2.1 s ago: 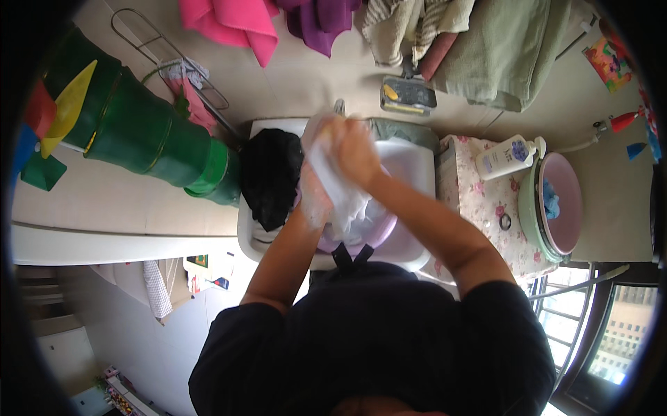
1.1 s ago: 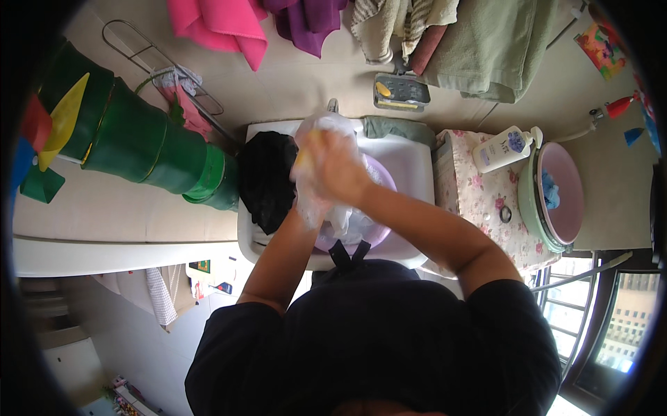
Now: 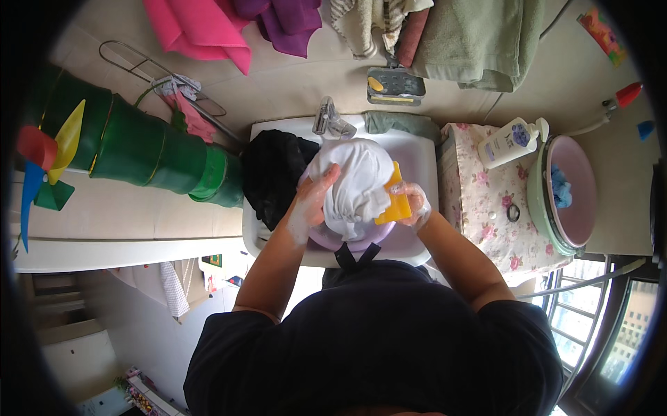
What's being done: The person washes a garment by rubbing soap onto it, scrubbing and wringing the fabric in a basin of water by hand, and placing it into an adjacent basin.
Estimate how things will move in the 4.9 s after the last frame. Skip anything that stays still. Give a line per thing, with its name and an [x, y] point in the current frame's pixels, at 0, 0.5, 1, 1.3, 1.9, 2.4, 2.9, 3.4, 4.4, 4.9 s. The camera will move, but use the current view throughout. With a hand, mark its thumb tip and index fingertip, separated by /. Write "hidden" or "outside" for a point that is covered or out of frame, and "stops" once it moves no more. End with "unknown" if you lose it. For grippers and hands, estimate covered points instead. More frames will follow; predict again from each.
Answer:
white garment: [354, 185] [369, 184] [335, 185] [333, 154] [317, 153] [318, 183] [333, 196] [312, 169] [322, 193] [325, 195]
yellow soap bar: [394, 196] [416, 182] [362, 166] [317, 163] [287, 174] [326, 170] [326, 150] [294, 199] [308, 182] [312, 173]
left hand: [337, 162]/[346, 156] [359, 197]/[343, 168] [302, 165]/[335, 144] [311, 156]/[339, 128] [294, 154]/[316, 131] [301, 145]/[333, 137] [318, 154]/[339, 142] [310, 172]/[333, 164] [319, 180]/[336, 166] [326, 151]/[344, 145]
right hand: [395, 189]/[372, 173] [416, 180]/[396, 151] [356, 160]/[342, 142] [304, 188]/[313, 150] [290, 182]/[285, 152] [334, 186]/[337, 157] [324, 166]/[333, 139] [300, 217]/[294, 192] [312, 199]/[309, 172] [317, 185]/[312, 161]

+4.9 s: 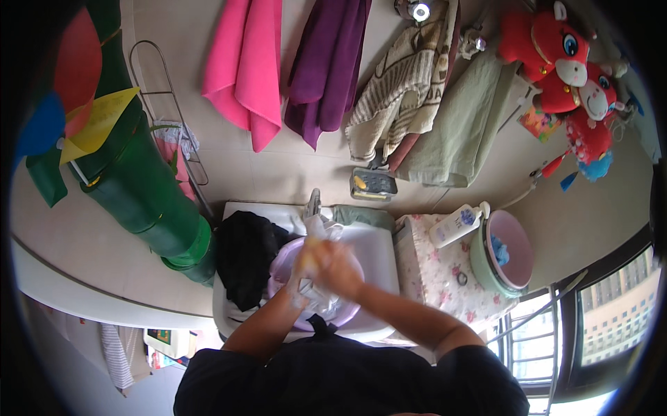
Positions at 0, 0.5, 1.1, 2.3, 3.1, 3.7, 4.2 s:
white garment: [314, 276] [330, 283] [331, 280] [342, 268] [319, 272] [319, 276] [309, 278]
yellow soap bar: [310, 255] [329, 233] [328, 229] [358, 286] [316, 282] hidden hidden
left hand: [316, 236]/[333, 232] [315, 252]/[332, 251] [315, 249]/[336, 248] [342, 259]/[347, 256] [308, 252]/[336, 252] [318, 244]/[338, 236] [314, 247]/[332, 239]
right hand: [313, 266]/[311, 244] [317, 252]/[323, 231] [318, 245]/[322, 227] [373, 248]/[345, 246] [323, 295]/[315, 272] [315, 262]/[315, 241] [310, 255]/[315, 239]

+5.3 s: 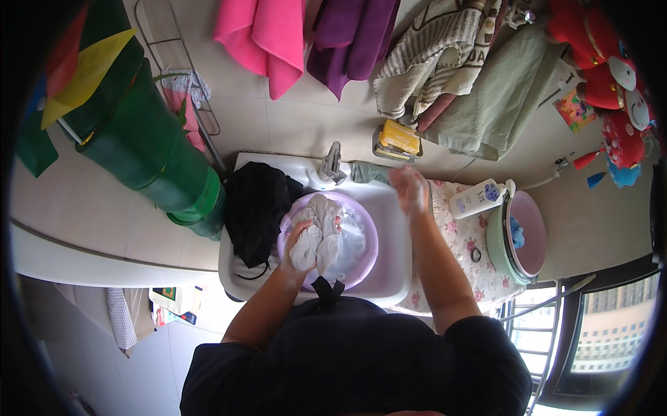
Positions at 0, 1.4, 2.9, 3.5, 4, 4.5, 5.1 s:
white garment: [318, 235] [327, 224] [331, 229] [335, 223] [347, 214] [347, 215] [350, 208]
left hand: [312, 221]/[331, 204] [336, 204]/[349, 202] [331, 206]/[351, 207] [328, 208]/[342, 205] [334, 208]/[346, 205] [330, 201]/[350, 193] [342, 202]/[356, 196]
right hand: [404, 171]/[400, 166] [337, 230]/[340, 215] [330, 226]/[338, 214] [337, 212]/[344, 201] [345, 201]/[352, 190] [349, 216]/[350, 202] [348, 204]/[360, 187]

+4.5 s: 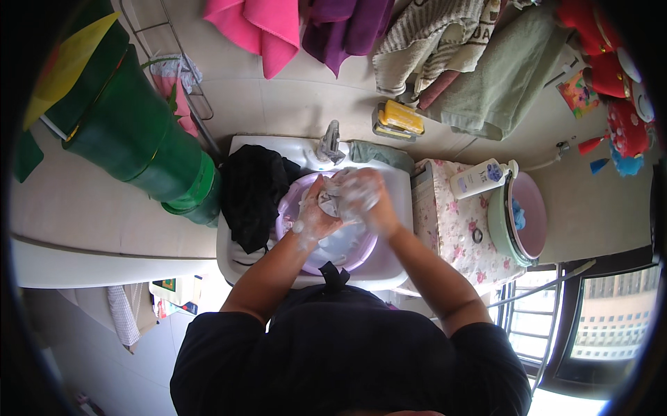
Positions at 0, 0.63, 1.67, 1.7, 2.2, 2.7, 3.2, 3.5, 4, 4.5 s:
white garment: [346, 196] [348, 189] [353, 187] [353, 188] [338, 195] [326, 210] [345, 188] [348, 192] [335, 186] [347, 189]
left hand: [327, 182]/[348, 172] [340, 182]/[354, 176] [328, 189]/[340, 185] [321, 184]/[335, 183] [300, 174]/[319, 172] [331, 191]/[349, 180] [333, 187]/[347, 179] [332, 189]/[347, 187] [314, 177]/[334, 169] [337, 184]/[353, 175]
right hand: [348, 197]/[348, 182] [346, 184]/[358, 167] [395, 158]/[382, 163] [397, 162]/[384, 168] [382, 194]/[377, 175] [325, 199]/[334, 186] [338, 178]/[346, 165] [342, 171]/[348, 169] [368, 183]/[351, 197] [356, 190]/[355, 174]

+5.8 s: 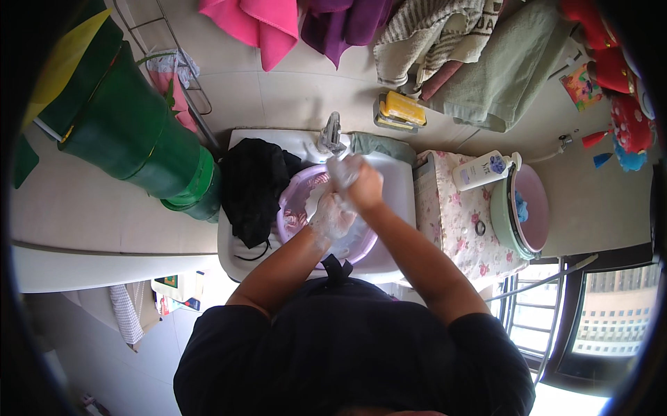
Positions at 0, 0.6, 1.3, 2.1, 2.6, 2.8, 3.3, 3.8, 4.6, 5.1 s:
white garment: [339, 185] [343, 190] [354, 182] [358, 186] [352, 186] [342, 183] [364, 186] [360, 203] [375, 186] [358, 197]
left hand: [329, 181]/[347, 177] [325, 164]/[338, 164] [339, 171]/[365, 171] [348, 188]/[354, 178] [343, 167]/[361, 163] [325, 162]/[345, 155] [325, 156]/[342, 155] [362, 182]/[372, 169] [361, 190]/[378, 179] [352, 178]/[364, 166]
right hand: [336, 181]/[345, 170] [374, 175]/[362, 170] [340, 170]/[351, 158] [380, 171]/[380, 163] [352, 214]/[369, 164] [350, 226]/[355, 188] [403, 188]/[390, 166] [364, 202]/[363, 182] [373, 187]/[369, 173] [350, 186]/[353, 172]

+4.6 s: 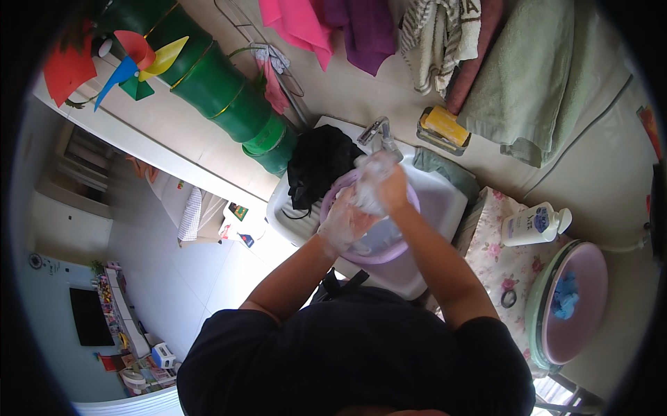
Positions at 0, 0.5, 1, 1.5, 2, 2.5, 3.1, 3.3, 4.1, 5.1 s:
white garment: [371, 183] [353, 188] [358, 161] [329, 180] [361, 165] [341, 181] [353, 171] [366, 170] [341, 183] [337, 184]
left hand: [356, 182]/[380, 180] [351, 169]/[370, 163] [350, 158]/[368, 155] [335, 158]/[352, 157] [348, 163]/[367, 160] [350, 180]/[363, 167] [355, 159]/[369, 154] [346, 169]/[358, 161] [359, 169]/[370, 166] [352, 160]/[367, 163]
right hand: [365, 182]/[367, 169] [349, 176]/[356, 165] [351, 155]/[359, 144] [334, 169]/[340, 160] [354, 161]/[363, 157] [331, 182]/[338, 161] [361, 158]/[368, 154] [384, 156]/[390, 149] [345, 183]/[346, 169] [336, 184]/[339, 168]

